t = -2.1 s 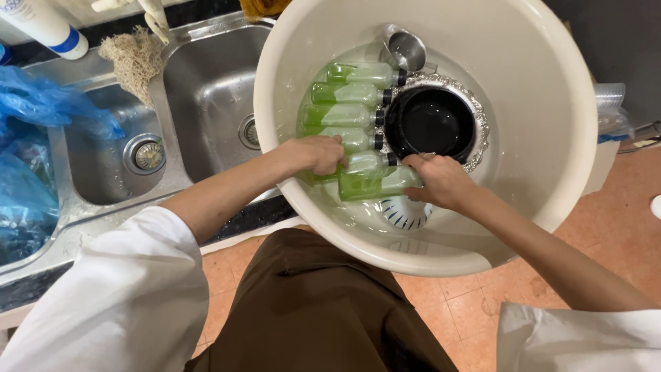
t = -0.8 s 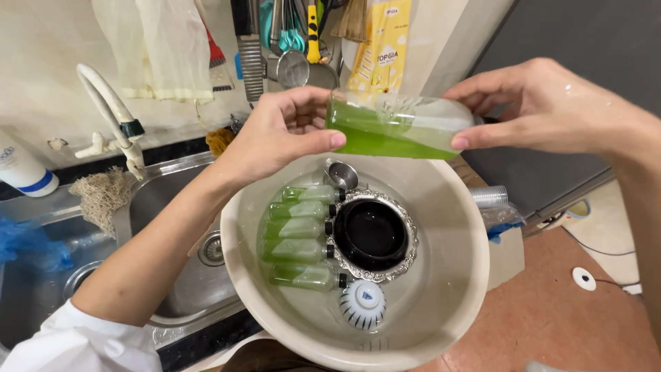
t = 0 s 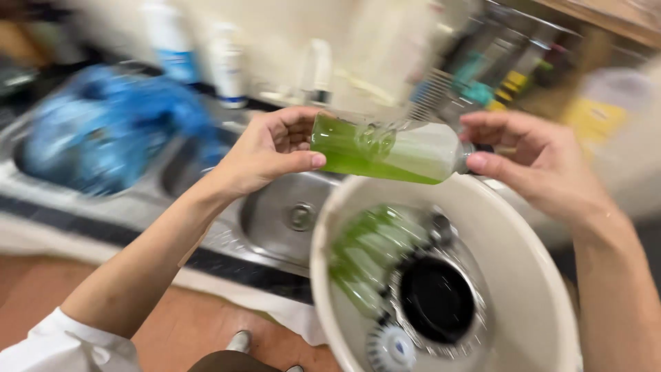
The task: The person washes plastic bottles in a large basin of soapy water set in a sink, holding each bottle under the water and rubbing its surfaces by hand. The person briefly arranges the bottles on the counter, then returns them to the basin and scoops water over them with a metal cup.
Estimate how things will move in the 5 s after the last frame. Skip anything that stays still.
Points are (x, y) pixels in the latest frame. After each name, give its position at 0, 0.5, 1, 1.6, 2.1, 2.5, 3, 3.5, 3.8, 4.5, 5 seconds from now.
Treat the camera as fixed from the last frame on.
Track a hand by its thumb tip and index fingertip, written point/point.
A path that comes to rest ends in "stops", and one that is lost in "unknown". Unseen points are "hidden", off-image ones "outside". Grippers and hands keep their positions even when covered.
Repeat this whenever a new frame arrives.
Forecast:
clear plastic bottle with green liquid and black cap: (388, 150) outside hidden hidden outside outside outside hidden hidden hidden hidden
left hand: (320, 162)/(334, 120) outside unknown
right hand: (474, 162)/(468, 125) outside outside outside outside outside outside outside outside outside outside

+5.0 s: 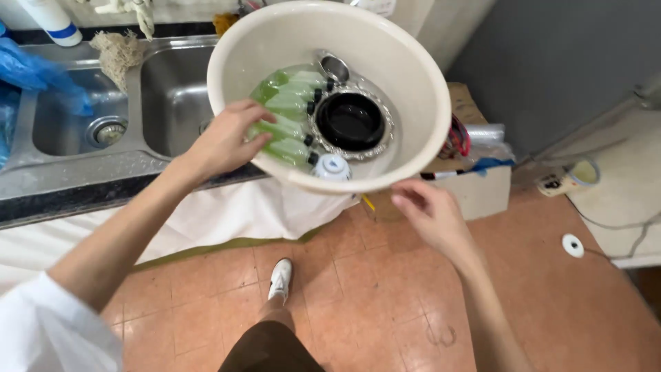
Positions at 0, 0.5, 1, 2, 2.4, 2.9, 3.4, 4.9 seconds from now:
small white bowl with blue pattern: (332, 167) (332, 167) (332, 167) (336, 171) (316, 166) (310, 168) stops
clear plastic bottle with green liquid and black cap: (289, 154) (299, 142) (296, 144) hidden hidden hidden (294, 127) (294, 127)
left hand: (266, 141)/(269, 124) (306, 154)/(313, 148) (312, 152)/(320, 140) (314, 159)/(323, 132) (316, 160)/(325, 133) (318, 145)/(321, 121) (283, 102)/(281, 89) (271, 164)/(267, 149)
right hand: (398, 201)/(397, 191) (323, 174)/(329, 162) (323, 173)/(325, 162) (346, 200)/(356, 188) (319, 189)/(332, 190) (320, 193)/(330, 190) (354, 204)/(361, 207) (305, 104)/(298, 114)

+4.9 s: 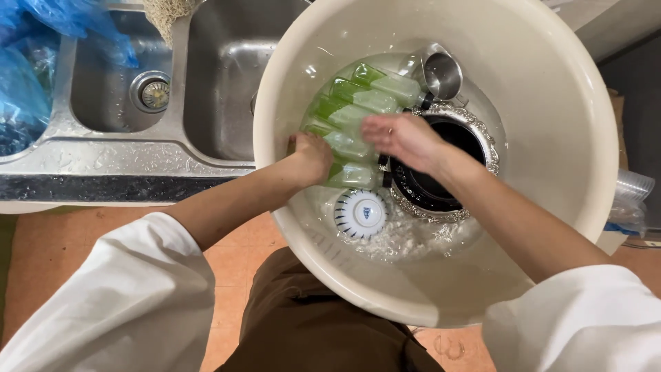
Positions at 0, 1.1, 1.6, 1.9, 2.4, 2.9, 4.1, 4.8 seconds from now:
left hand: (316, 175)/(316, 150) (316, 177)/(329, 129) (318, 175)/(329, 129) (321, 174)/(329, 131) (350, 196)/(354, 166) (352, 225)/(386, 203) (350, 221)/(374, 213) (355, 217)/(372, 211)
right hand: (378, 124)/(364, 128) (411, 238)/(418, 237) (398, 233)/(402, 241) (406, 222)/(395, 226) (417, 256)/(419, 252) (383, 240)/(377, 236) (400, 156)/(384, 159) (399, 168)/(386, 170)

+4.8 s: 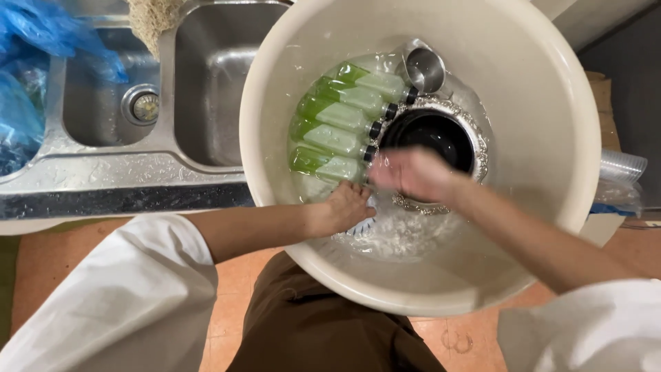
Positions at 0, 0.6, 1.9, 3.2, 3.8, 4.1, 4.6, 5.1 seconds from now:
right hand: (389, 161)/(376, 164) (394, 226)/(392, 232) (398, 205)/(397, 213) (390, 135)/(374, 140) (396, 226)/(396, 229) (379, 120)/(365, 122) (390, 222)/(391, 226) (457, 171)/(483, 147)

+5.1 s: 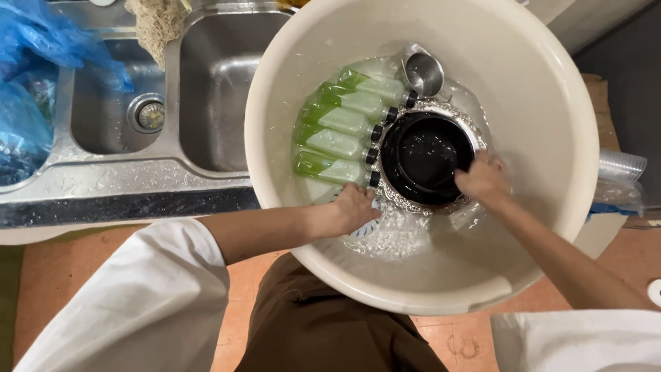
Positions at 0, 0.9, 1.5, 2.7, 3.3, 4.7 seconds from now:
left hand: (347, 221)/(375, 211) (348, 213)/(369, 206) (352, 218)/(382, 206) (346, 216)/(370, 203) (419, 239)/(418, 247) (330, 167)/(318, 166)
right hand: (458, 172)/(483, 148) (439, 238)/(441, 239) (386, 147)/(371, 154) (399, 158)/(389, 149) (471, 220)/(454, 223) (376, 166)/(365, 168)

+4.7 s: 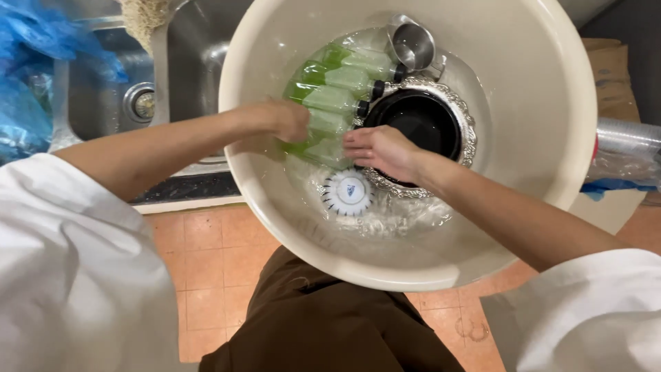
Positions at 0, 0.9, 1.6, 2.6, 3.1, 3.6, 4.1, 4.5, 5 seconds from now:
left hand: (312, 145)/(301, 146) (304, 153)/(298, 147) (304, 163)/(290, 140) (315, 168)/(310, 105) stops
right hand: (359, 143)/(349, 145) (348, 130)/(338, 134) (360, 172)/(361, 171) (371, 199)/(367, 207) (403, 225)/(406, 225) (384, 199)/(380, 198) (376, 125)/(361, 126) (404, 220)/(412, 222) (372, 184)/(374, 191)

